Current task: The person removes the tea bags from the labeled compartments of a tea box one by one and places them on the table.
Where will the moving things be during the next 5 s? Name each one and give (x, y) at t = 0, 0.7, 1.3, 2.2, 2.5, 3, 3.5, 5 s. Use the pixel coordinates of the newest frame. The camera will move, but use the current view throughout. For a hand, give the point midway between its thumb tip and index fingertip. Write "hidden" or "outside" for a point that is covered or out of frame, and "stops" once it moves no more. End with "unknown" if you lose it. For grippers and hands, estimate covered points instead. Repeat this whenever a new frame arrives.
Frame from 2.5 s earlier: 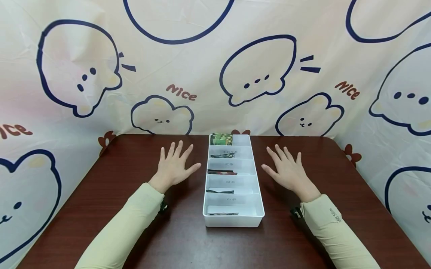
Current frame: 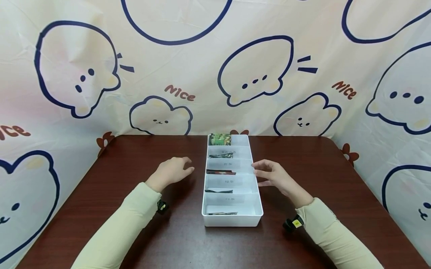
white and black tea bag: (222, 214) (222, 214) (222, 214) (223, 212) (223, 212) (222, 209) (206, 157) (194, 148)
left hand: (188, 166) (191, 166) (199, 187) (205, 215) (206, 216) (205, 204) (189, 147) (182, 139)

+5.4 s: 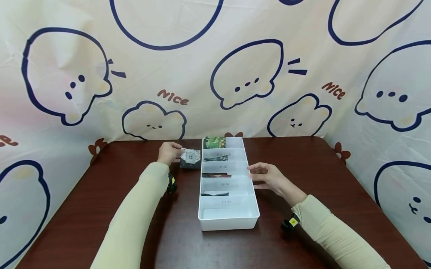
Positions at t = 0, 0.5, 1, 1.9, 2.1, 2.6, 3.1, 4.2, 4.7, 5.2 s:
green and black tea bag: (215, 194) (215, 194) (215, 194) (215, 194) (215, 194) (215, 194) (215, 194) (216, 195) (215, 190) (214, 181)
left hand: (178, 149) (180, 155) (181, 158) (181, 156) (181, 152) (186, 143) (194, 173) (200, 195) (200, 188) (199, 171)

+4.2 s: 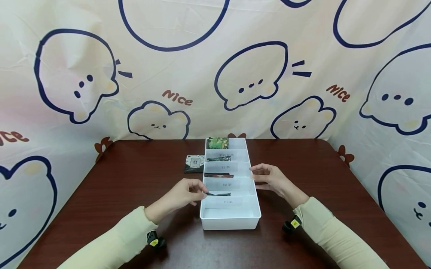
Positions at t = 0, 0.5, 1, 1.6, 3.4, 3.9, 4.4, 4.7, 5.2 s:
green and black tea bag: (218, 194) (217, 190) (217, 181) (202, 162) (170, 160) (170, 163) stops
left hand: (203, 195) (203, 188) (202, 170) (188, 147) (159, 151) (160, 155) (162, 157) stops

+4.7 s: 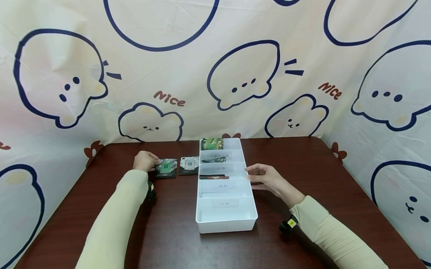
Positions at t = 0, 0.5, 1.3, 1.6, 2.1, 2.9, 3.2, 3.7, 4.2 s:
left hand: (155, 161) (155, 162) (166, 146) (184, 150) (198, 171) (200, 179) (200, 179) (200, 177) (200, 174)

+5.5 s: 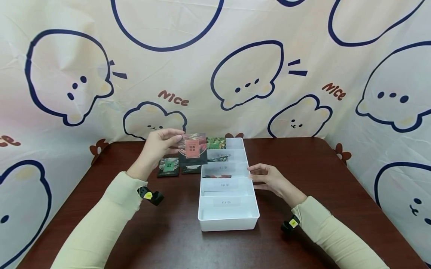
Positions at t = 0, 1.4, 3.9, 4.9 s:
pink and black tea bag: (193, 149) (144, 163) (148, 168) (146, 168)
left hand: (178, 135) (131, 152) (137, 164) (185, 152)

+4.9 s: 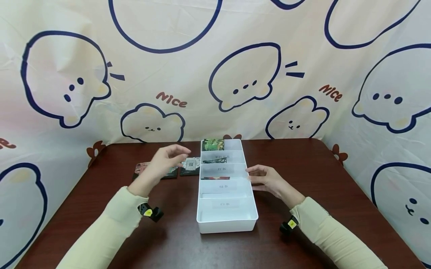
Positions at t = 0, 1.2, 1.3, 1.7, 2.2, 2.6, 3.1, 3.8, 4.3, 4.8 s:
red and black tea bag: (215, 178) (217, 178) (217, 178) (217, 177) (216, 170) (209, 157) (196, 156) (184, 162) (180, 171) (181, 181)
left hand: (184, 154) (203, 179) (203, 179) (204, 176) (202, 163) (195, 148) (182, 142) (169, 147) (167, 156) (168, 167)

